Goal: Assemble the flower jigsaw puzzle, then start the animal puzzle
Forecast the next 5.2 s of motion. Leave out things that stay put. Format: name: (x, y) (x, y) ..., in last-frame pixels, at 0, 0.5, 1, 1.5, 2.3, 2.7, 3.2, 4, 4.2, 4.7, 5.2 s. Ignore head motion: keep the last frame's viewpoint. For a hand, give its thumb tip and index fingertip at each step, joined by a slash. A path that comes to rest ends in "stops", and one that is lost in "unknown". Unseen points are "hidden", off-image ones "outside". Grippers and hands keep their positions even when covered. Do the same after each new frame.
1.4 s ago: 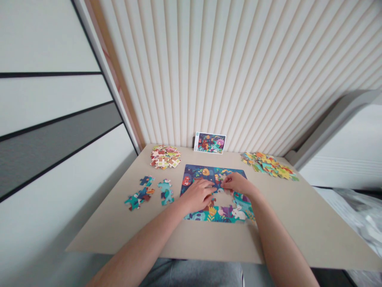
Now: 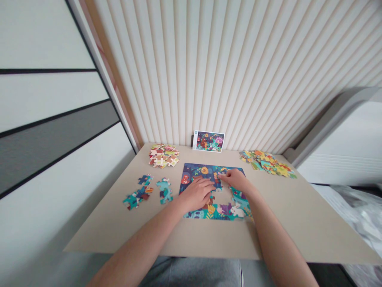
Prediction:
orange and brown puzzle piece: (146, 192) (146, 192) (146, 192) (146, 192) (146, 192) (146, 192) (145, 193) (207, 183) (207, 185) (206, 188) (206, 190)
teal and navy puzzle piece: (166, 196) (166, 196) (166, 196) (166, 196) (163, 200) (163, 201) stops
left hand: (211, 194)/(216, 191) (211, 196)/(214, 195) (199, 232)/(205, 221) (177, 219)/(185, 210) (164, 215)/(170, 210) (164, 215)/(169, 208) (146, 198)/(143, 190) (202, 185)/(209, 170) (195, 179)/(201, 169) (196, 188)/(202, 185) (198, 189)/(203, 186)
right hand: (219, 176)/(227, 184) (226, 167)/(229, 175) (224, 169)/(228, 176) (223, 170)/(227, 177) (223, 171)/(227, 178) (222, 171)/(227, 178) (222, 170)/(226, 178) (209, 180)/(207, 179) (210, 179)/(208, 176) (210, 181)/(213, 181) (208, 181)/(213, 182)

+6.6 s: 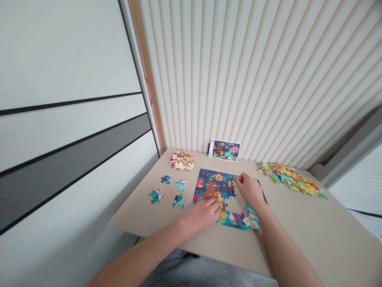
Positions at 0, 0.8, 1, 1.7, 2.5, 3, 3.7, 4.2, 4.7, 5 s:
dark blue puzzle piece: (166, 179) (166, 179) (166, 179) (168, 179) (237, 186) (238, 188) stops
teal and white puzzle piece: (155, 195) (158, 197) (163, 193) stops
left hand: (217, 214)/(221, 210) (158, 202)/(160, 191) (161, 199)/(166, 185) (171, 181)/(169, 173) (239, 193)/(241, 183) (236, 190)/(239, 187) (236, 189)/(240, 188) (235, 189)/(240, 188) (236, 190)/(239, 188) (239, 195)/(244, 192)
right hand: (236, 178)/(239, 184) (235, 180)/(239, 185) (236, 180)/(239, 185) (254, 173)/(255, 179) (259, 175)/(258, 180) (256, 176)/(256, 181) stops

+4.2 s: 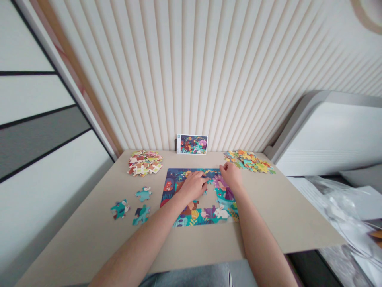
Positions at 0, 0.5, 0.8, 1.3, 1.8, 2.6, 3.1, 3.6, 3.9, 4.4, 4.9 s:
left hand: (206, 183)/(210, 181) (207, 183)/(210, 180) (210, 188)/(214, 184) (210, 198)/(210, 198) (175, 227)/(183, 216) (174, 228)/(181, 222) (174, 228)/(181, 222) (174, 228)/(182, 221) (174, 228)/(181, 220) (143, 200)/(143, 189) (144, 198)/(150, 187)

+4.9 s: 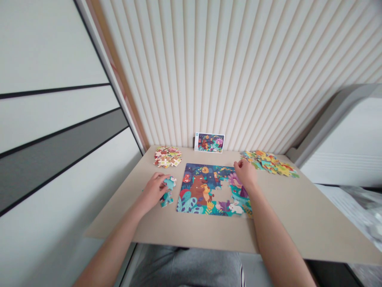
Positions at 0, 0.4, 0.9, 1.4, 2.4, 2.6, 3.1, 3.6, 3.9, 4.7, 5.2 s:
light turquoise puzzle piece: (170, 183) (196, 184) (233, 191) (230, 194) stops
left hand: (167, 186)/(172, 177) (193, 179)/(203, 178) (230, 192)/(240, 195) (226, 199)/(230, 197) (221, 197)/(226, 196) (222, 197)/(228, 198) (227, 201)/(231, 200) (226, 202)/(232, 202) (229, 206)/(233, 204) (213, 246)/(221, 239) (165, 204)/(168, 195)

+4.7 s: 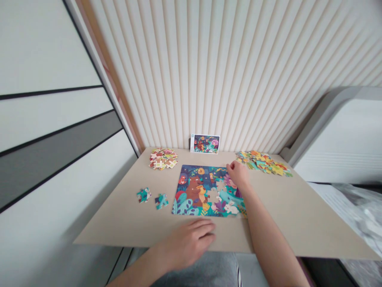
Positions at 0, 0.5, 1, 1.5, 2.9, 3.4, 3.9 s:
teal and white puzzle piece: (144, 195) (144, 195) (144, 195) (145, 196) (214, 195) stops
left hand: (208, 247)/(216, 241) (160, 207)/(163, 197) (158, 209)/(159, 197) (147, 199)/(147, 189) (215, 204)/(214, 193) (217, 206)/(216, 195) (214, 201)/(216, 197)

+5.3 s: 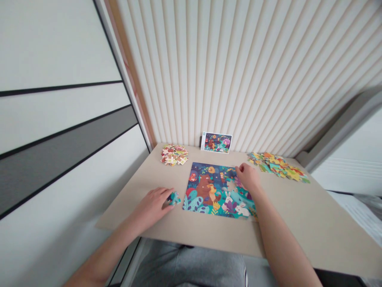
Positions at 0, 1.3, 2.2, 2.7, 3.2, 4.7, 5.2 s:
teal and navy puzzle piece: (174, 198) (230, 184) stops
left hand: (171, 204)/(175, 191) (232, 191)/(232, 187) (231, 197)/(236, 192) (229, 196)/(234, 188) (215, 181)/(214, 169) (200, 192)/(201, 176) (216, 188)/(217, 174)
right hand: (237, 168)/(239, 173) (239, 167)/(241, 172) (238, 167)/(240, 172) (240, 167)/(241, 172) (234, 170)/(234, 168) (238, 192)/(238, 178) (232, 190)/(231, 177)

